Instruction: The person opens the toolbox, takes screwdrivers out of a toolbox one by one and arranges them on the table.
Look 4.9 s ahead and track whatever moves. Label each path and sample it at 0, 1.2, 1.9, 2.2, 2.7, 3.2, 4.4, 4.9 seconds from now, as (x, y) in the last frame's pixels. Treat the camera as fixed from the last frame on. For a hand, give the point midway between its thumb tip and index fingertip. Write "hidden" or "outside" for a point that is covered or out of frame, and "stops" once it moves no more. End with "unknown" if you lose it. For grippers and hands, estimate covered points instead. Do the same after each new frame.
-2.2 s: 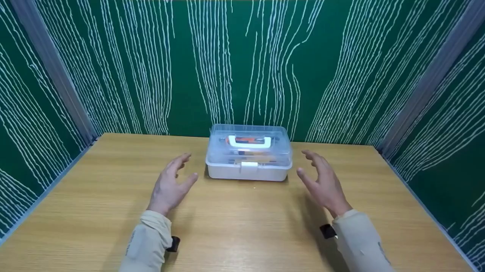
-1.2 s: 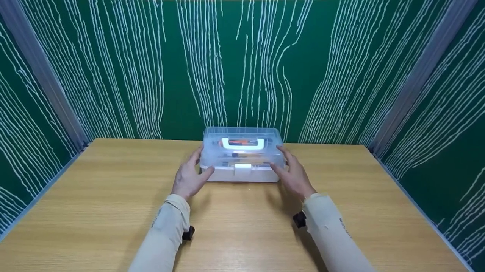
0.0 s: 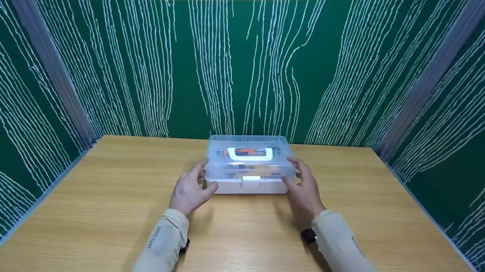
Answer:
white plastic toolbox with clear lid: (250, 165) (250, 172) (248, 179) (249, 179) (248, 180) (247, 185) (242, 192) (239, 195)
left hand: (223, 169) (227, 170) (223, 179) (221, 164) (221, 165) (222, 167) (227, 173) (229, 173)
right hand: (295, 164) (299, 164) (298, 164) (300, 169) (304, 171) (299, 172) (284, 178) (276, 187)

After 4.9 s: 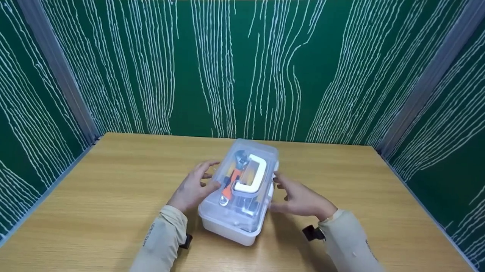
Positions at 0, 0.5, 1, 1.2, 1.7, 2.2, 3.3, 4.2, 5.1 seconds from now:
left hand: (230, 170) (241, 182) (248, 182) stops

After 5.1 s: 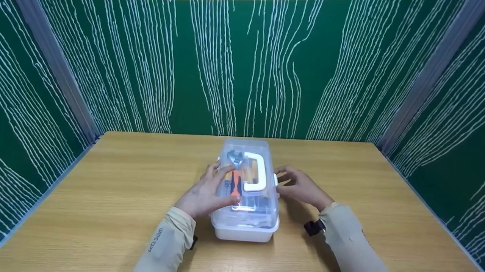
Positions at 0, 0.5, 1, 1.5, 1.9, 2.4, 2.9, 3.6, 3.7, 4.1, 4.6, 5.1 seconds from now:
left hand: (248, 180) (248, 180) (263, 193) (270, 199) (271, 197) (264, 191) (258, 185) (248, 182) (248, 183) (243, 182) (238, 180) (229, 176)

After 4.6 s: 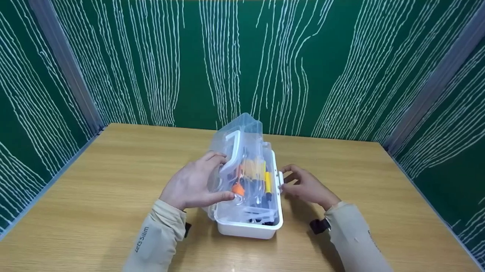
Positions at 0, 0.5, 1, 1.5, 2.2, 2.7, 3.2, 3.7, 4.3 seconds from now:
left hand: (243, 176) (233, 172) (220, 173) (205, 162) (214, 152) (197, 152) (186, 153) stops
right hand: (289, 179) (290, 179) (289, 179) (290, 180) (289, 179) (290, 180) (289, 180) (291, 176) (279, 174)

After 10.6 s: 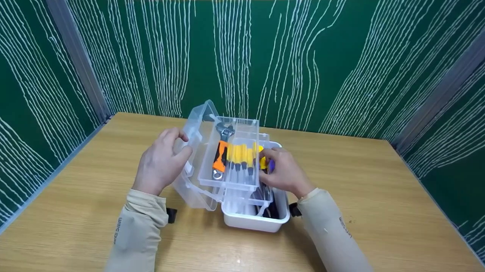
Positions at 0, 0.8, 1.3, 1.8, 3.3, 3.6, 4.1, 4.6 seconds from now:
small yellow and black screwdriver: (260, 156) (289, 154) (295, 162) (296, 161) (301, 177) (300, 178) (300, 177) (299, 182)
right hand: (265, 164) (293, 154) (307, 156) (305, 153) (307, 170) (305, 171) (306, 167) (289, 152)

